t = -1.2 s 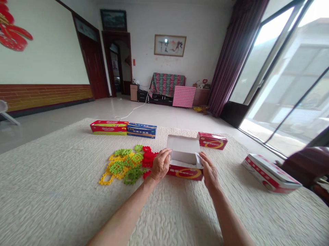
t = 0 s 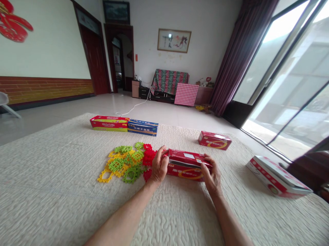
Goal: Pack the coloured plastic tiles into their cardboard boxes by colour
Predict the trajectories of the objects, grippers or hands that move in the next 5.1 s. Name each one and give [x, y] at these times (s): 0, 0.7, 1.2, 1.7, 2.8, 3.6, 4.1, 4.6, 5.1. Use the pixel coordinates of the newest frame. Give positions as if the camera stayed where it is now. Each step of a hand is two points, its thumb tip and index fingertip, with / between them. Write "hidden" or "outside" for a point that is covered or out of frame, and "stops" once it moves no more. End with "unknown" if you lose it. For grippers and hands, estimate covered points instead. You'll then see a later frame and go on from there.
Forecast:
red cardboard box: [186, 166] [186, 165] [185, 167] [186, 167] [187, 166] [183, 139] [182, 135] stops
left hand: [166, 156]/[167, 148] [171, 159]/[173, 155] [171, 158]/[173, 157] [170, 159]/[175, 157] [175, 171]/[175, 155] [173, 142]/[174, 133] [173, 138]/[174, 129] [163, 129]/[164, 127] [138, 128]/[140, 128]
right hand: [203, 164]/[205, 159] [204, 165]/[204, 161] [205, 164]/[202, 162] [204, 165]/[202, 163] [201, 173]/[205, 159] [192, 148]/[195, 147] [185, 148]/[187, 143] [188, 145]/[188, 147] [160, 136]/[159, 129]

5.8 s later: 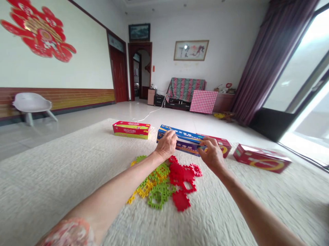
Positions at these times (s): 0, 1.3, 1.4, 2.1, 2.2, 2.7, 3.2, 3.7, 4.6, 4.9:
long blue cardboard box: [181, 140] [228, 193] [230, 195] [225, 193] [224, 191] [224, 190] [225, 196] stops
left hand: [176, 141]/[178, 142] [221, 201]/[222, 202] [223, 203]/[224, 203] [200, 184]/[199, 169] [198, 185]/[198, 168] [200, 181]/[196, 165] [202, 177]/[192, 164] [197, 173]/[194, 168] [185, 166]/[182, 159] [186, 168]/[185, 165]
right hand: [201, 148]/[200, 146] [273, 222]/[274, 218] [277, 224]/[277, 221] unknown

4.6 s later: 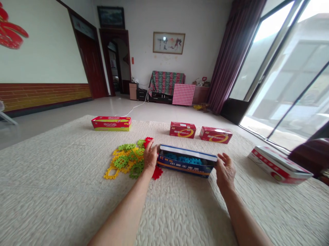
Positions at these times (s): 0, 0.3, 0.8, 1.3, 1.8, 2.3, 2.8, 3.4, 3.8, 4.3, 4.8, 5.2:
long blue cardboard box: [186, 162] [185, 162] [185, 162] [184, 162] [184, 162] [184, 163] [184, 165] [154, 138] [144, 132] [145, 128] [145, 126] [141, 123]
bunch of blue plastic tiles: [185, 160] [185, 160] [185, 160] [185, 160] [185, 160] [185, 160] [181, 164] [147, 137] [136, 130] [135, 133] [131, 138] [131, 138]
left hand: [157, 144]/[156, 141] [157, 145]/[157, 144] [159, 145]/[159, 145] [159, 149]/[162, 140] [159, 150]/[165, 140] [159, 151]/[162, 142] [159, 150]/[164, 144] [131, 131]/[136, 124] [122, 128]/[126, 122] [124, 127]/[128, 121] [124, 126]/[127, 121] [120, 123]/[121, 118]
right hand: [216, 157]/[221, 152] [217, 158]/[215, 158] [212, 157]/[209, 158] [208, 160]/[206, 149] [210, 163]/[205, 151] [208, 161]/[206, 150] [208, 164]/[204, 158] [175, 144]/[175, 136] [164, 138]/[164, 132] [162, 134]/[165, 133] [161, 132]/[163, 131] [159, 123]/[160, 122]

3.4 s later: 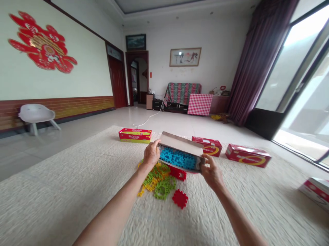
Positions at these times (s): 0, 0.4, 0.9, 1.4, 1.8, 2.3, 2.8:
long blue cardboard box: [179, 156] [169, 149] [169, 144] [168, 141] [165, 139] [173, 147] [184, 170]
bunch of blue plastic tiles: [178, 159] [166, 151] [164, 153] [162, 158] stops
left hand: [156, 148]/[161, 141] [148, 143]/[152, 137] [149, 142]/[153, 137] [148, 141]/[152, 136] [145, 138]/[147, 133] [150, 142]/[154, 136] [157, 159]/[159, 148]
right hand: [203, 165]/[202, 156] [189, 157]/[189, 150] [186, 151]/[189, 150] [185, 149]/[186, 148] [183, 140]/[184, 138] [194, 147]/[195, 144] [211, 169]/[211, 164]

